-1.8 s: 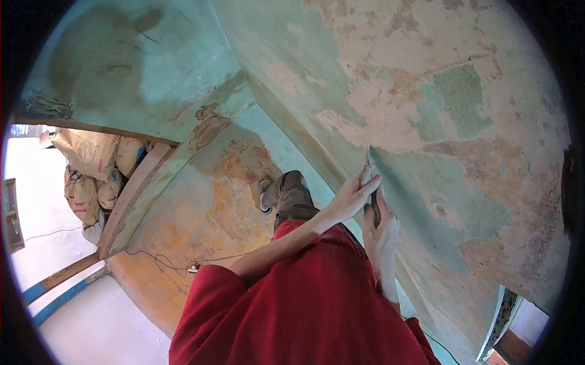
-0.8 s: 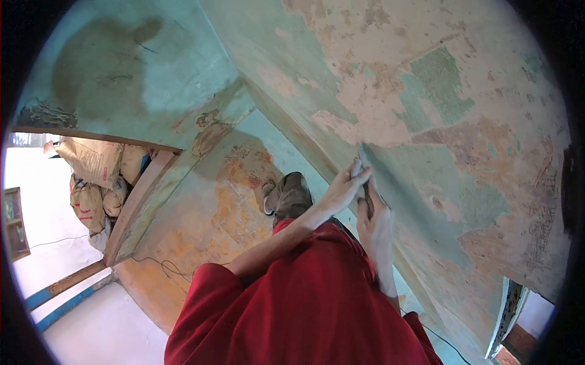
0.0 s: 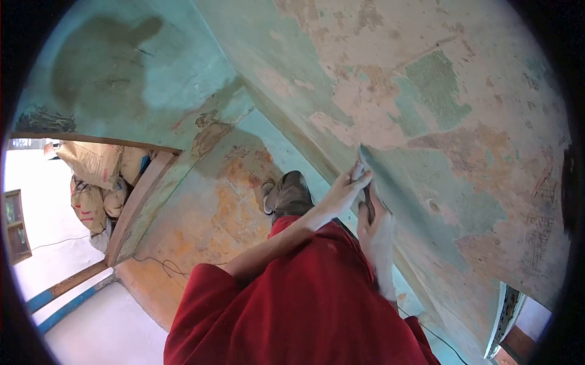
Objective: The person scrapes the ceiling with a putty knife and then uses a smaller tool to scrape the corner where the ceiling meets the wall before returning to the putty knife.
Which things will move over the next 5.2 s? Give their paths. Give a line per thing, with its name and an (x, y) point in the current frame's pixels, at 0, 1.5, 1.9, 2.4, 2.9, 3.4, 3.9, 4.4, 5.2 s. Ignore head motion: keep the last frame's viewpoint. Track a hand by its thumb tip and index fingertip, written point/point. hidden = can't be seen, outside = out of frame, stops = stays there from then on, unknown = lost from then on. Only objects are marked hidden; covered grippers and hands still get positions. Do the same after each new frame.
small thin scraping tool: (355, 173) (348, 169) (351, 175) (349, 173) (348, 173) (346, 173) (343, 170) (343, 168) (347, 171)
left hand: (368, 170)/(366, 172) (362, 165)/(364, 167) (367, 173)/(368, 171) (365, 172)/(366, 174) (364, 173)/(365, 172) (363, 170)/(363, 172) (361, 171)/(360, 165) stops

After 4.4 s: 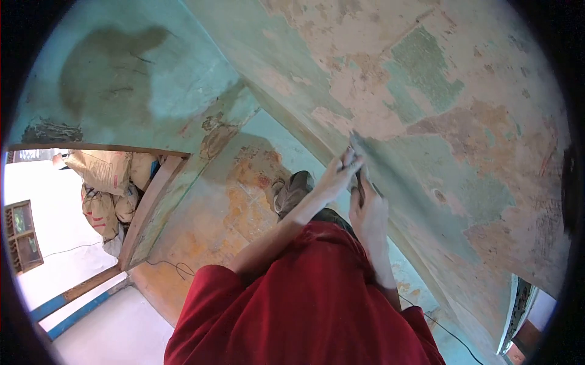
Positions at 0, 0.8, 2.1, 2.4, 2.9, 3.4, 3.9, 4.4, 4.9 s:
putty knife with dark handle: (357, 172) (363, 171) (363, 172) (361, 169) (359, 171) (359, 170) (353, 168) (343, 168) (334, 151)
small thin scraping tool: (346, 162) (350, 165) (349, 166) (347, 163) (346, 162) (346, 162) (341, 159) (337, 147) (331, 142)
left hand: (364, 159)/(365, 158) (364, 160)/(362, 155) (366, 158)/(366, 161) (365, 159)/(366, 160) (363, 161)/(362, 164) (364, 160)/(363, 162) (360, 157)/(355, 160) (340, 154)/(342, 152) (344, 148)/(336, 161)
right hand: (361, 195)/(367, 167) (363, 194)/(369, 167) (365, 194)/(371, 169) (364, 193)/(370, 167) (363, 195)/(368, 169) (363, 195)/(369, 167) (354, 194)/(363, 166) (330, 185)/(345, 173) (328, 162)/(314, 160)

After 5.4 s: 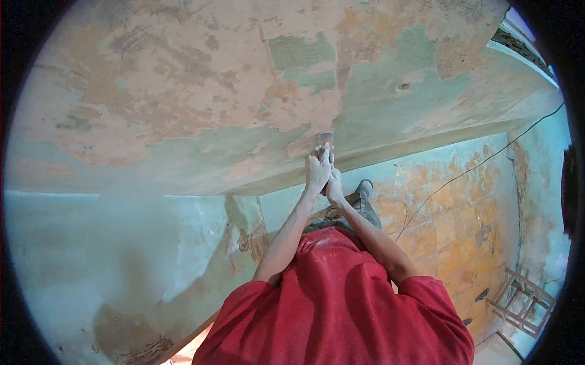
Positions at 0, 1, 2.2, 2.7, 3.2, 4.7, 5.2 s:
right hand: (325, 164)/(316, 173) (330, 161)/(321, 176) (332, 159)/(326, 176) (333, 162)/(329, 182) (332, 159)/(328, 173) (333, 159)/(328, 180) (333, 162)/(327, 182)

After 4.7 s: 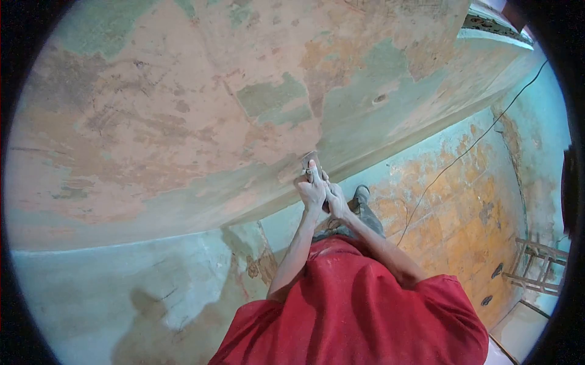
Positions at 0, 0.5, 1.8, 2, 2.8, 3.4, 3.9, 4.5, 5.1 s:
putty knife with dark handle: (314, 165) (313, 166) (313, 162) (314, 160) (313, 158) (314, 161) (359, 201) (326, 177) (320, 168)
small thin scraping tool: (307, 172) (306, 172) (304, 172) (305, 171) (306, 169) (305, 169) (304, 176) (303, 186) (306, 176)
left hand: (312, 160)/(321, 175) (311, 161)/(320, 173) (313, 156)/(323, 164) (315, 156)/(324, 165) (315, 152)/(324, 162) (315, 156)/(325, 166) (323, 210)/(319, 216) (311, 179)/(299, 168) (315, 171)/(303, 155)
right hand: (323, 180)/(322, 200) (324, 183)/(322, 202) (322, 180)/(317, 193) (322, 180)/(319, 194) (324, 177)/(322, 195) (326, 180)/(323, 199) (359, 202)/(369, 207) (335, 191)/(331, 173) (336, 183)/(330, 164)

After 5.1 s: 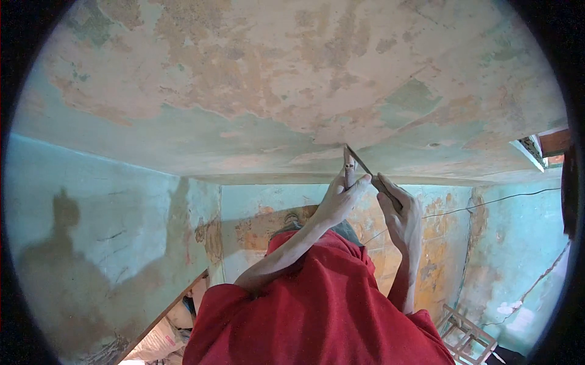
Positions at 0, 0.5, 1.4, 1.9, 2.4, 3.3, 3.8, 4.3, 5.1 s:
small thin scraping tool: (348, 173) (348, 168) (370, 170) (367, 171) (360, 169) (363, 172) (363, 171) (366, 171) (354, 174)
left hand: (366, 174)/(352, 152) (369, 172)/(349, 161) (378, 168)/(347, 150) (374, 167)/(342, 148) (369, 166)/(336, 148) (374, 168)/(343, 152) (373, 169)/(341, 150) (372, 168)/(341, 149) (361, 167)/(328, 147)
right hand: (384, 196)/(383, 176) (386, 187)/(383, 171) (391, 191)/(381, 172) (386, 192)/(376, 174) (382, 190)/(375, 168) (383, 191)/(377, 170) (383, 191)/(377, 170) (382, 192)/(378, 170) (372, 191)/(365, 168)

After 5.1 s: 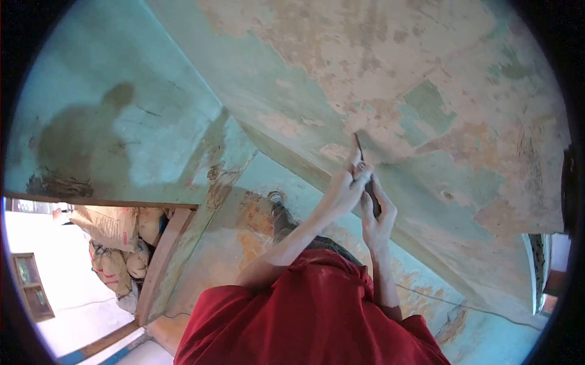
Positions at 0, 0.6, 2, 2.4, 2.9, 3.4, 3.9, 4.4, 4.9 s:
putty knife with dark handle: (367, 178) (359, 168) (355, 159) (360, 211) (358, 213) (356, 215) (349, 193) (344, 177) (346, 173)
small thin scraping tool: (360, 169) (353, 159) (347, 146) (278, 229) (246, 265) (310, 193) (339, 175) (339, 165) (338, 167)
left hand: (369, 165)/(352, 135) (360, 159)/(345, 135) (355, 145)/(339, 119) (294, 183)/(293, 178) (247, 271)/(245, 261) (317, 195)/(315, 197) (353, 180)/(346, 185) (353, 170)/(341, 176) (352, 172)/(348, 179)
right hand: (367, 193)/(373, 171) (358, 183)/(365, 162) (354, 176)/(361, 152) (359, 216)/(358, 210) (355, 258)/(356, 263) (357, 227)/(355, 228) (344, 204)/(337, 204) (318, 186)/(320, 190) (324, 173)/(327, 174)

